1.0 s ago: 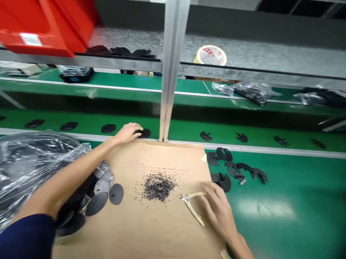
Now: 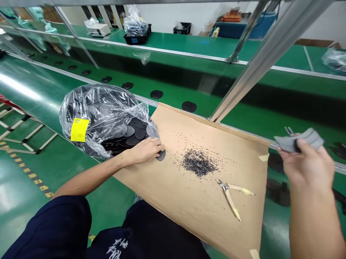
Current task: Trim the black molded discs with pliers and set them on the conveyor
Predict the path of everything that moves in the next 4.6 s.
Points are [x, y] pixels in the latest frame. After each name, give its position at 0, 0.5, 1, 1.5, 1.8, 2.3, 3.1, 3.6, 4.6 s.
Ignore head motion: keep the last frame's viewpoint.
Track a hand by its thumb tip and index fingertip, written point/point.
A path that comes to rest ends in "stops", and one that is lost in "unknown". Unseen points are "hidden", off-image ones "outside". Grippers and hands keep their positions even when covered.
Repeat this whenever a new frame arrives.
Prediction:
black curved molded piece: [300, 141] [220, 168] [215, 175] [215, 176] [216, 177] [217, 177] [222, 188] [224, 189] [226, 189]
small flat black disc: [161, 154] [202, 163] [202, 168] [204, 172] [204, 174] [205, 174] [205, 187] [205, 187] [213, 186]
left hand: [158, 153]/[161, 153] [192, 161]/[193, 157] [197, 164]/[197, 160] [198, 167]/[202, 160] [199, 168]/[203, 161] [205, 176]/[203, 172] [209, 193]/[217, 183] [209, 199]/[215, 188] [208, 191]/[208, 183]
right hand: [285, 138]/[285, 131] [208, 169]/[205, 161] [205, 174]/[202, 175] [203, 176]/[202, 176] [202, 175]/[203, 176] [205, 178]/[205, 177] [207, 188]/[203, 187] [205, 191]/[203, 192] [207, 195]/[207, 184]

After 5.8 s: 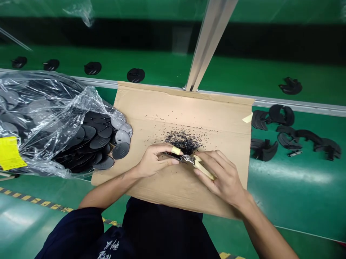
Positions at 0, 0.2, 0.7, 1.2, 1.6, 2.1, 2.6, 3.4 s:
cream-handled cutting pliers: [200, 165] [199, 164] [201, 165] [199, 179] [217, 183] [206, 179] [200, 176] [210, 169]
black curved molded piece: [178, 157] [178, 158] [178, 159] [183, 162] [182, 172] [182, 178] [181, 177] [182, 166]
small flat black disc: [172, 155] [172, 156] [172, 158] [177, 158] [175, 167] [176, 173] [176, 173] [175, 163]
left hand: [181, 162]/[182, 153] [180, 163]/[181, 155] [182, 163]/[185, 155] [180, 158]/[176, 150] [179, 166]/[184, 162] [180, 171]/[186, 167] [177, 172]/[186, 168] [181, 165]/[184, 159]
right hand: [195, 167]/[194, 153] [195, 165]/[193, 153] [196, 166]/[195, 153] [192, 179]/[188, 166] [205, 183]/[206, 169] [199, 177]/[198, 164] [198, 174]/[194, 163] [201, 169]/[200, 156]

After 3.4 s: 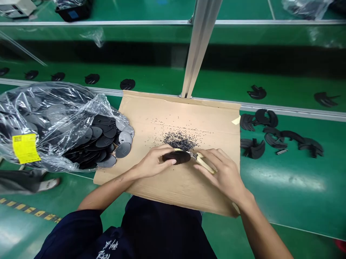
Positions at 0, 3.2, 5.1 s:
cream-handled cutting pliers: [202, 162] [221, 162] [221, 162]
black curved molded piece: [177, 157] [143, 75] [143, 75]
black curved molded piece: [257, 92] hidden [189, 137]
small flat black disc: [123, 150] [123, 150] [181, 135]
left hand: [177, 159]/[180, 154] [102, 172]/[111, 160] [182, 135]/[181, 121]

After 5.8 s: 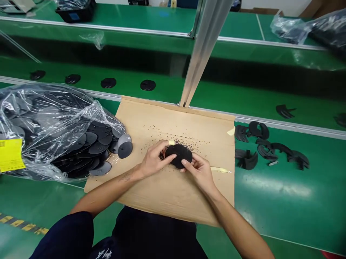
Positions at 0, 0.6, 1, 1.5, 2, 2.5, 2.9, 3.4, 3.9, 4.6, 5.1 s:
cream-handled cutting pliers: [215, 171] [215, 171] [215, 171] [215, 171] [215, 171] [215, 171] [215, 171] [215, 171] [215, 171] [210, 173] [200, 173]
black curved molded piece: [181, 156] [181, 158] [180, 161] [177, 165] [177, 166] [176, 167] [172, 174] [165, 179] [175, 164] [172, 171] [170, 166]
small flat black disc: [174, 154] [173, 156] [173, 160] [171, 164] [171, 165] [170, 166] [177, 173] [176, 186] [177, 166] [174, 174] [173, 170]
left hand: [175, 153]/[174, 145] [177, 156]/[176, 149] [180, 164]/[181, 154] [178, 167]/[182, 158] [177, 168]/[182, 160] [176, 175]/[182, 161] [176, 170]/[177, 167] [176, 177]/[177, 176] [178, 174]/[182, 162] [173, 174]/[175, 166] [169, 168]/[173, 161]
right hand: [181, 159]/[182, 159] [181, 160]/[181, 158] [183, 163]/[181, 162] [181, 167]/[176, 162] [181, 167]/[175, 164] [181, 168]/[176, 166] [180, 170]/[177, 166] [179, 176]/[178, 176] [183, 167]/[182, 164] [208, 176]/[207, 163] [190, 172]/[190, 161]

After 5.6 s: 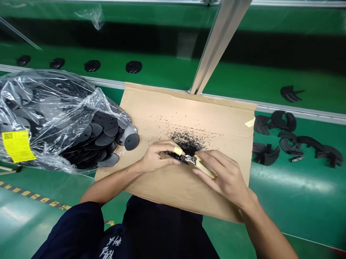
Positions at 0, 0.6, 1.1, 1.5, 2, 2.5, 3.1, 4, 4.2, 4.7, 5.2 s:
cream-handled cutting pliers: [202, 165] [206, 161] [214, 163] [200, 173] [213, 162] [203, 158] [203, 160] [222, 173] [224, 177] [225, 171] [225, 171]
black curved molded piece: [178, 157] [177, 154] [183, 151] [187, 151] [185, 153] [184, 155] [185, 162] [185, 162] [185, 169] [186, 195] [186, 201]
small flat black disc: [174, 155] [172, 153] [178, 150] [182, 150] [180, 153] [179, 154] [180, 160] [179, 160] [178, 168] [178, 192] [178, 196]
left hand: [182, 164]/[184, 155] [183, 163]/[183, 153] [182, 148]/[183, 142] [184, 151]/[187, 144] [180, 150]/[188, 147] [180, 152]/[187, 147] [180, 156]/[188, 153] [182, 160]/[189, 154] [181, 168]/[188, 160] [183, 188]/[198, 183] [182, 189]/[195, 189]
right hand: [194, 167]/[192, 153] [198, 163]/[196, 151] [204, 162]/[204, 151] [191, 170]/[192, 158] [204, 161]/[207, 149] [197, 158]/[197, 146] [199, 160]/[196, 150] [207, 170]/[210, 152] [206, 176]/[207, 159] [204, 196]/[193, 191] [206, 195]/[196, 197]

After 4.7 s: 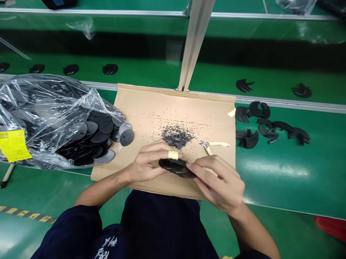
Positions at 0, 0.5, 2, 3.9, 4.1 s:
black curved molded piece: [178, 168] [178, 172] [170, 157] [145, 70] [145, 70]
small flat black disc: [171, 166] [171, 169] [165, 157] hidden hidden
black curved molded piece: [244, 86] [244, 86] [244, 86] hidden [252, 60]
left hand: [175, 164]/[186, 155] [174, 163]/[184, 160] [169, 151]/[172, 150] [115, 142]/[118, 138] [128, 135]/[130, 128]
right hand: [194, 169]/[183, 162] [195, 168]/[186, 168] [188, 155]/[177, 155] unknown

